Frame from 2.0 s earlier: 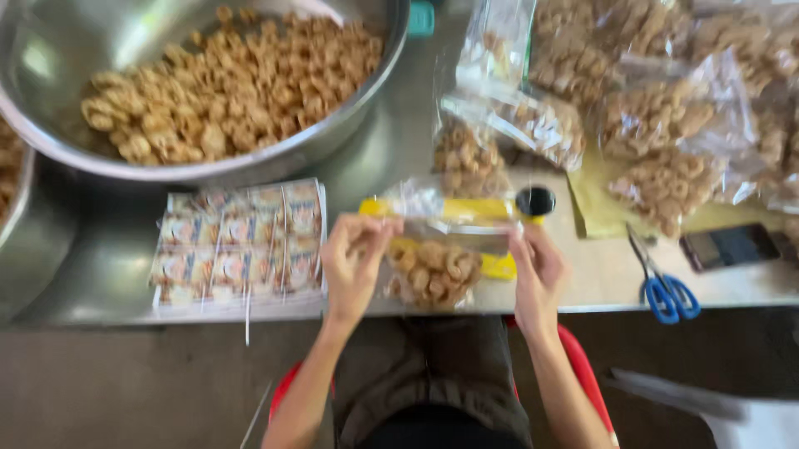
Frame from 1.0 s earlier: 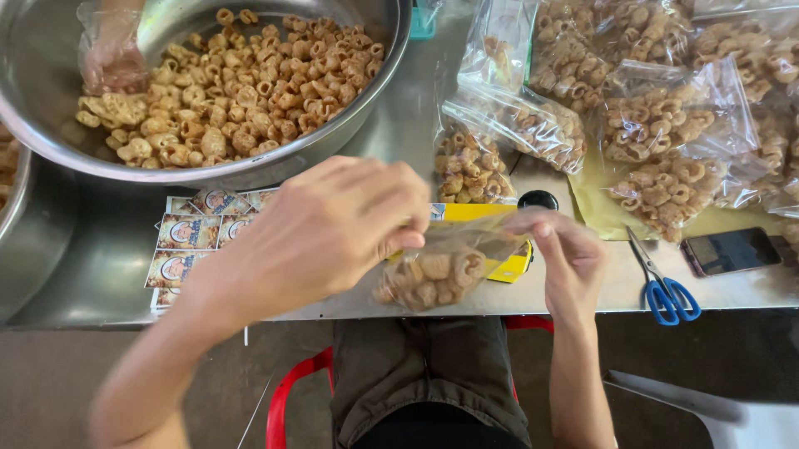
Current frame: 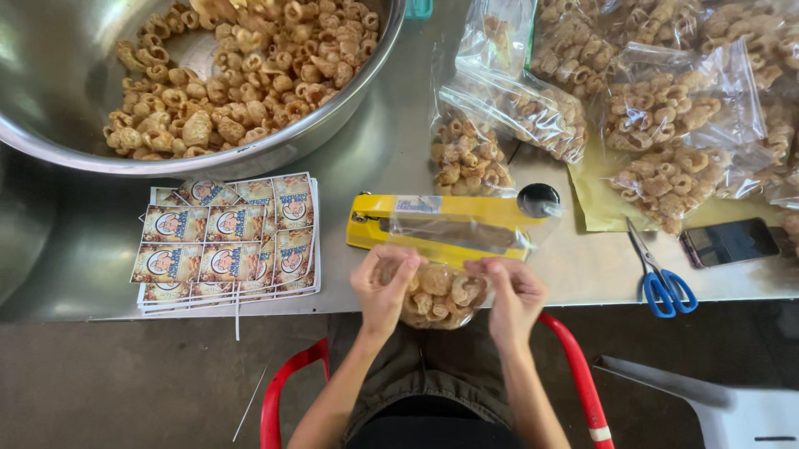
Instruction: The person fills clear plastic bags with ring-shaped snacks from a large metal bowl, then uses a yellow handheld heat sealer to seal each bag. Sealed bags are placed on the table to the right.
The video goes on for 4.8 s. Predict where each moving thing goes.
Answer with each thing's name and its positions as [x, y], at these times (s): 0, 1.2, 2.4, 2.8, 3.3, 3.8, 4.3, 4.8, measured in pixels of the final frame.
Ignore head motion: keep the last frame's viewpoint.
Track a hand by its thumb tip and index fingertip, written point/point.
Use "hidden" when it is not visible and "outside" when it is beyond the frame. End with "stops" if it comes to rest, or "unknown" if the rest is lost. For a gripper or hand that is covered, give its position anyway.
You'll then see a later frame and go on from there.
clear plastic bag of ring snacks: [443, 284] [451, 286] [461, 313] [444, 303] [443, 302] [439, 305] [441, 316] [442, 316]
left hand: [415, 259]/[408, 259] [409, 260]/[412, 232] [426, 264]/[444, 272] [410, 244]/[424, 254] [401, 243]/[417, 254] [401, 249]/[416, 259] [398, 281]/[409, 297] [397, 281]/[407, 301]
right hand: [495, 262]/[488, 262] [526, 279]/[532, 258] [529, 264]/[542, 248] [596, 207]/[611, 206] [479, 212]/[475, 207] [483, 224]/[473, 212] [502, 224]/[486, 206] [509, 235]/[496, 221]

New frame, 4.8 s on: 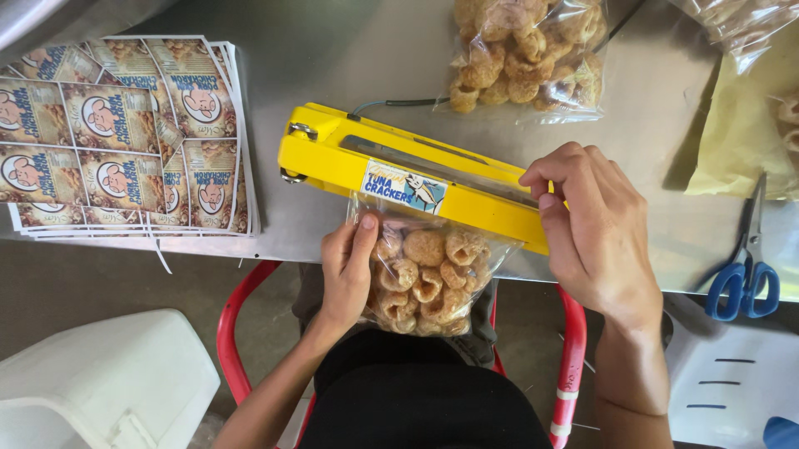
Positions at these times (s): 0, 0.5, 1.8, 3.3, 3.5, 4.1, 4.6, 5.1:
clear plastic bag of ring snacks: [424, 272] [427, 267] [437, 236] [422, 263] [421, 271] [426, 279] [431, 260] [435, 251]
yellow heat sealer: [421, 181] [420, 179] [424, 222] [428, 177] [424, 180] [425, 189] [431, 179] [435, 177]
left hand: [370, 218]/[383, 239] [375, 207]/[392, 223] [353, 271]/[361, 268] [375, 198]/[377, 225] [372, 210]/[379, 233] [365, 220]/[373, 238] [379, 194]/[385, 217] [382, 187]/[389, 211]
right hand: [552, 200]/[537, 182] [542, 196]/[527, 176] [534, 241]/[540, 238] [562, 183]/[555, 178] [555, 195]/[546, 187] [543, 207]/[538, 204] [575, 179]/[567, 173] [572, 172]/[565, 163]

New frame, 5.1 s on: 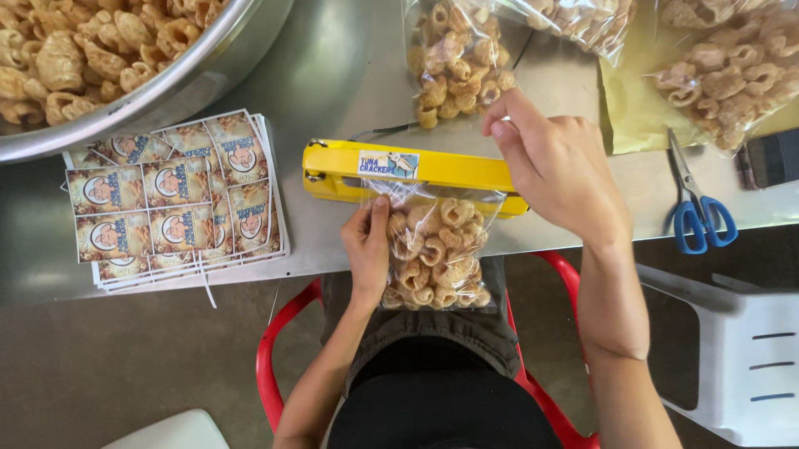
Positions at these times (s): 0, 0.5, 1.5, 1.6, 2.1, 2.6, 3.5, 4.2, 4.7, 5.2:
clear plastic bag of ring snacks: [436, 249] [442, 249] [436, 247] [435, 248] [451, 280] [500, 388] outside stops
clear plastic bag of ring snacks: hidden hidden hidden hidden hidden hidden [574, 93] [574, 93] [675, 27] [462, 247]
left hand: [382, 200]/[391, 221] [379, 196]/[395, 209] [369, 195]/[386, 206] [374, 198]/[392, 208] [395, 242]/[411, 242] [437, 305]/[449, 294] [441, 273]/[448, 266] [487, 289]/[496, 281] [395, 260]/[399, 246] [439, 234]/[437, 226]
right hand: [500, 126]/[494, 123] [574, 113]/[556, 111] [488, 180]/[492, 174] [493, 184]/[496, 180] [523, 239]/[560, 203] [551, 348]/[566, 341] outside outside outside [525, 249]/[557, 213]

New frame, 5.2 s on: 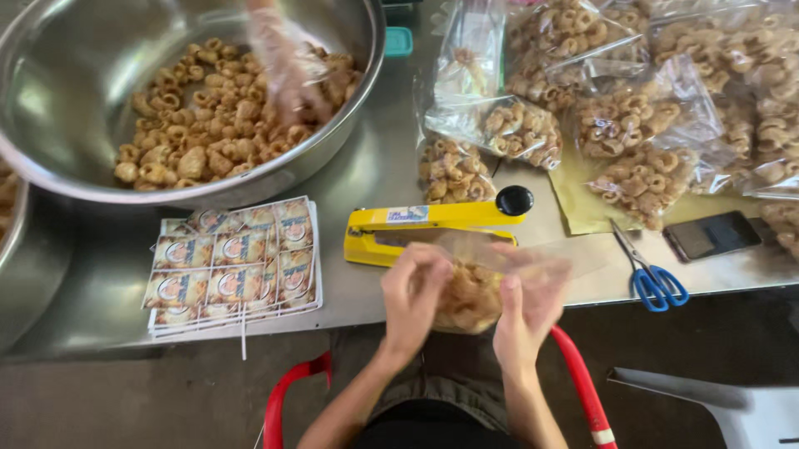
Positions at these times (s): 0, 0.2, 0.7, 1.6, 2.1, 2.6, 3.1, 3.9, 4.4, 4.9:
clear plastic bag of ring snacks: [467, 289] [434, 283] [422, 267] [420, 279] [432, 283] [425, 269] [427, 269] [431, 284] [467, 336] [460, 319]
left hand: [450, 265]/[448, 260] [404, 247]/[407, 244] [377, 250]/[371, 250] [392, 261]/[364, 237] [401, 254]/[397, 263] [385, 242]/[374, 242] [387, 256]/[382, 232] [378, 258]/[380, 250] [426, 288]/[433, 287] [421, 283]/[422, 273]
right hand: [513, 280]/[533, 258] [485, 266]/[502, 231] [484, 256]/[491, 240] [460, 265]/[466, 253] [459, 271]/[454, 274] [508, 248]/[504, 242] [481, 271]/[485, 248] [486, 284]/[503, 272] [523, 290]/[522, 286] [506, 254]/[504, 251]

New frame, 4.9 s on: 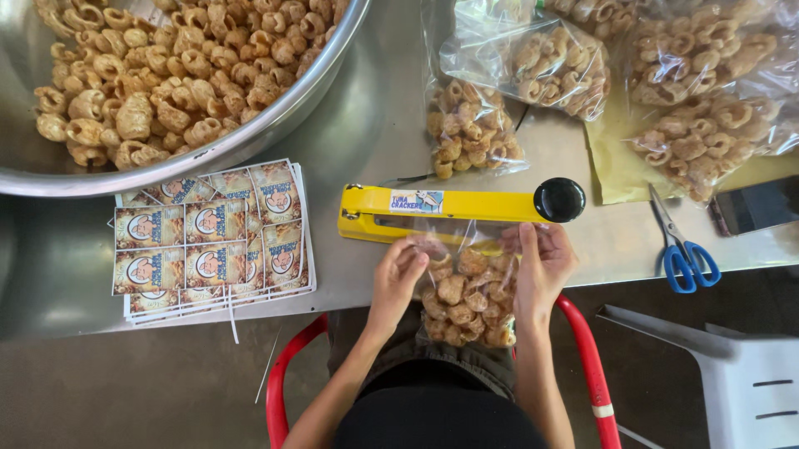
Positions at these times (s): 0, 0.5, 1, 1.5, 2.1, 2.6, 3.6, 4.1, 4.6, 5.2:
clear plastic bag of ring snacks: [467, 289] [461, 291] [449, 294] [446, 295] [441, 299] [436, 308] [437, 295] [440, 298] [438, 296] [432, 299]
left hand: [426, 256]/[426, 241] [441, 281]/[423, 247] [428, 276]/[411, 248] [421, 274]/[404, 250] [420, 281]/[400, 256] [414, 296]/[404, 273] [414, 280]/[404, 253] [415, 282]/[402, 257] stops
right hand: [526, 225]/[523, 221] [517, 219]/[515, 215] [533, 226]/[545, 214] [524, 137]/[523, 133] [481, 186]/[498, 209] [476, 201]/[485, 208] [484, 176]/[495, 181] [489, 170]/[495, 169] [476, 150]/[488, 155] [485, 176]/[497, 188]

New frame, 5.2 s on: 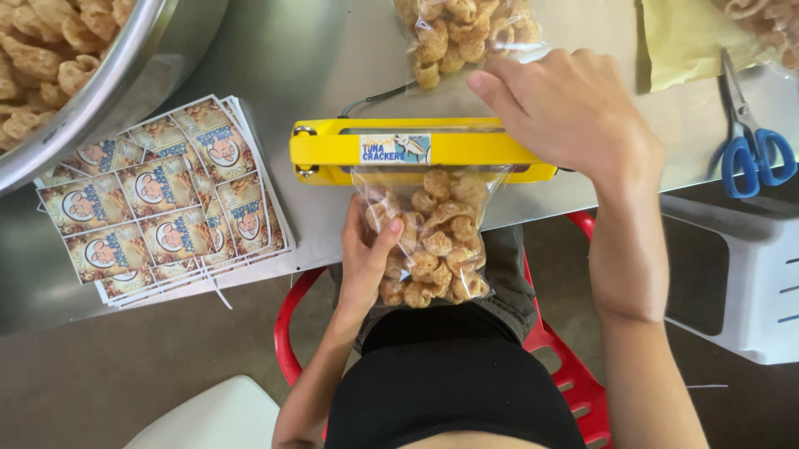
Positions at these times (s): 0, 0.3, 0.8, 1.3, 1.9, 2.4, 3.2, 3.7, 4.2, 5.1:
clear plastic bag of ring snacks: [428, 237] [429, 249] [433, 287] [438, 290] [440, 292] [435, 238] [437, 239] [436, 229] [439, 224] [447, 232]
yellow heat sealer: [422, 150] [414, 162] [416, 175] [421, 188] [420, 187] [417, 152] [420, 157] [427, 147] [424, 146] [425, 138]
left hand: [400, 221]/[388, 193] [399, 240]/[383, 211] [400, 291]/[380, 255] [404, 298]/[378, 253] [406, 298]/[381, 253] [407, 233]/[389, 201] [407, 237]/[392, 207] [409, 223]/[396, 194] [405, 213]/[392, 185] [390, 219]/[390, 182]
right hand: [479, 74]/[500, 86] [479, 99]/[494, 117] [480, 125]/[490, 131] [489, 143]/[496, 138] [492, 134]/[499, 138] [493, 78]/[512, 98] [496, 87]/[493, 92] [493, 79]/[497, 80] [496, 72]/[505, 67] [518, 145]/[531, 112]

